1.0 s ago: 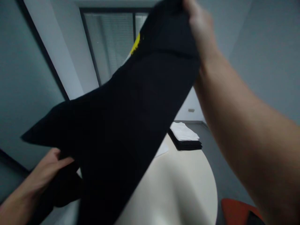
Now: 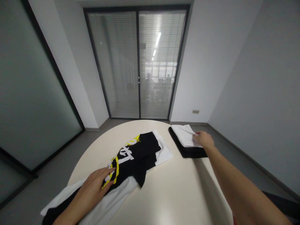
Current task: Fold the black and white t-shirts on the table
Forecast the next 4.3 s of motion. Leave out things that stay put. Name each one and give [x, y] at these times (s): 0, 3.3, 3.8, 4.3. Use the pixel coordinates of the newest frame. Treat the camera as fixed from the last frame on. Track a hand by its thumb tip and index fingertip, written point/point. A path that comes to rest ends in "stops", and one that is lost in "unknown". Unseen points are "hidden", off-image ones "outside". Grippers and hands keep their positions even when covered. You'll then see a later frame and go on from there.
black t-shirt with yellow and white print: [120, 166] [140, 180] stops
white t-shirt: [186, 136] [136, 178] stops
plain black t-shirt: [191, 151] hidden [104, 145] [112, 169]

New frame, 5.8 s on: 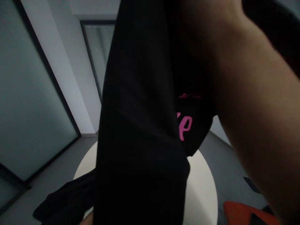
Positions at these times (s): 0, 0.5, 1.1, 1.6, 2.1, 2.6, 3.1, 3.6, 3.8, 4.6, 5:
black t-shirt with pink lettering: hidden [120, 150] [120, 165] [120, 160] [112, 138] [109, 133] [109, 133] [107, 136] stops
white t-shirt: [119, 194] [119, 194] [119, 194] [94, 188] [70, 181] [78, 168] [78, 170] [83, 172] stops

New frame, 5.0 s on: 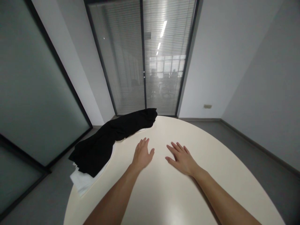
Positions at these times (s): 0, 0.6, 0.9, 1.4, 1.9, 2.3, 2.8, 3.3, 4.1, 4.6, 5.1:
black t-shirt with pink lettering: [112, 131] [112, 131] [112, 131] [113, 132] [115, 142] [121, 145] [125, 150] [128, 155] [135, 158] [139, 160] [150, 159]
left hand: [154, 150]/[149, 140] [136, 141]/[128, 133] [137, 141]/[131, 133] [139, 140]/[135, 129] [140, 142]/[141, 134] [154, 149]/[156, 143] [148, 143]/[143, 138] [158, 148]/[160, 137] [165, 151]/[167, 148] [173, 163]/[174, 158] [167, 165]/[165, 157]

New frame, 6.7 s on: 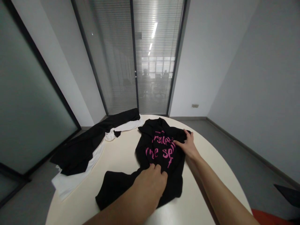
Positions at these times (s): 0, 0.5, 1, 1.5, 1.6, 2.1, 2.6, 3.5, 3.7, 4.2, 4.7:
black t-shirt with pink lettering: [155, 161] [156, 166] [156, 169] [155, 169] [155, 170] [157, 172] [157, 173] [158, 174] [158, 174] [159, 175] [159, 178]
left hand: [163, 197]/[164, 183] [172, 204]/[175, 182] [158, 173]/[161, 163] [185, 204]/[188, 181] [189, 212]/[191, 191] [189, 221]/[198, 201] outside/[202, 221] outside outside outside unknown

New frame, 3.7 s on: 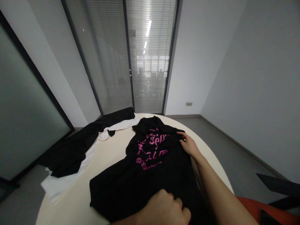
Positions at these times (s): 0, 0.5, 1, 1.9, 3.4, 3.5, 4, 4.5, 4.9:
left hand: [188, 224]/[180, 217] outside/[175, 224] unknown
right hand: [181, 140]/[177, 132] [178, 139]/[177, 133] [191, 147]/[191, 139] [155, 128]/[157, 129] [151, 140]/[151, 140] [152, 139]/[152, 139] [155, 136]/[154, 133] stops

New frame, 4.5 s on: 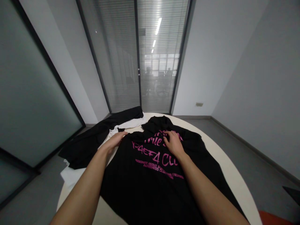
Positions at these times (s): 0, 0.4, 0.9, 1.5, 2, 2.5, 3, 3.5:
left hand: [129, 135]/[129, 137] [125, 141]/[125, 134] [126, 140]/[124, 140] [127, 140]/[129, 135] [130, 144]/[129, 133] [137, 141]/[140, 132] [133, 130]/[131, 130] [126, 129]/[126, 125]
right hand: [165, 137]/[164, 133] [165, 137]/[164, 134] [146, 147]/[144, 146] [120, 197]/[125, 181] [104, 220]/[106, 211] outside outside [132, 177]/[129, 168]

